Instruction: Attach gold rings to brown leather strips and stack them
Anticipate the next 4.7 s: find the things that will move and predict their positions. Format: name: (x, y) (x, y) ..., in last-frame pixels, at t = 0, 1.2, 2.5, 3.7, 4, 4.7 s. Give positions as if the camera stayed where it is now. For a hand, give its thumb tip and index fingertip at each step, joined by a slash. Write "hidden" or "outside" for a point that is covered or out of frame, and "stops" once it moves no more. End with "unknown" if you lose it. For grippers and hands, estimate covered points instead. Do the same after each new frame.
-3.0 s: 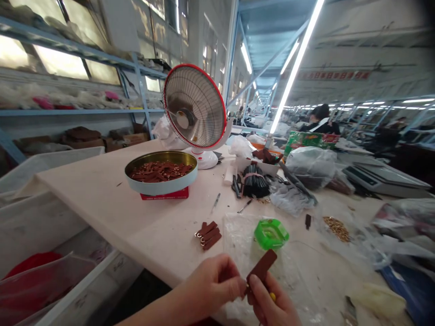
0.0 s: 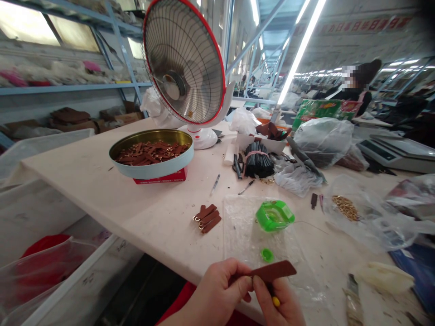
yellow-handled awl: (275, 301) (278, 292) (276, 301) (272, 310) (276, 316) (272, 277)
brown leather strip with gold ring: (273, 271) (264, 262) (265, 272) (272, 283) (273, 292) (257, 258)
left hand: (257, 279)/(257, 282) (250, 290)/(246, 295) (252, 300)/(241, 300) (250, 298)/(238, 298) (247, 291)/(235, 293) (243, 273)/(238, 273)
right hand: (254, 276)/(250, 280) (255, 272)/(249, 277) (248, 285)/(249, 296) (249, 288)/(244, 293) (250, 291)/(243, 293) (259, 256)/(256, 269)

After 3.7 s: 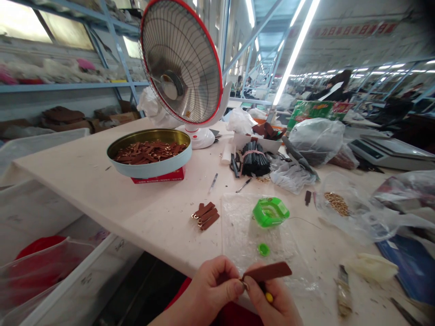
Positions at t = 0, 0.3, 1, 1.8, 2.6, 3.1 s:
yellow-handled awl: (268, 296) (272, 301) (268, 267) (296, 254) (296, 282) (296, 300)
brown leather strip with gold ring: (268, 272) (268, 280) (254, 246) (258, 228) (264, 258) (264, 268)
left hand: (247, 286)/(236, 287) (244, 281)/(234, 283) (241, 265)/(236, 265) (244, 246)/(239, 249) (249, 272)/(242, 276) (241, 277)/(237, 278)
right hand: (247, 277)/(242, 282) (248, 279)/(241, 282) (256, 248)/(253, 261) (297, 240)/(288, 249) (322, 265)/(299, 281) (275, 276)/(263, 281)

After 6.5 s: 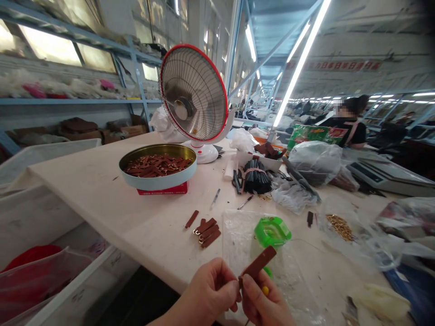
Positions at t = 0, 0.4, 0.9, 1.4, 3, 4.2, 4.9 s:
yellow-handled awl: (264, 292) (261, 291) (264, 295) (261, 299) (273, 307) (289, 276) (296, 277)
brown leather strip with gold ring: (258, 264) (259, 264) (252, 269) (244, 265) (262, 277) (251, 258) (250, 255)
left hand: (239, 287)/(232, 287) (239, 280)/(233, 286) (245, 302)/(234, 290) (246, 305)/(232, 300) (251, 301)/(235, 298) (246, 270)/(241, 276) (243, 268)/(238, 272)
right hand: (246, 276)/(240, 280) (244, 276)/(239, 281) (244, 281)/(238, 287) (243, 281)/(238, 293) (249, 283)/(244, 286) (304, 261)/(288, 259) (306, 265)/(293, 267)

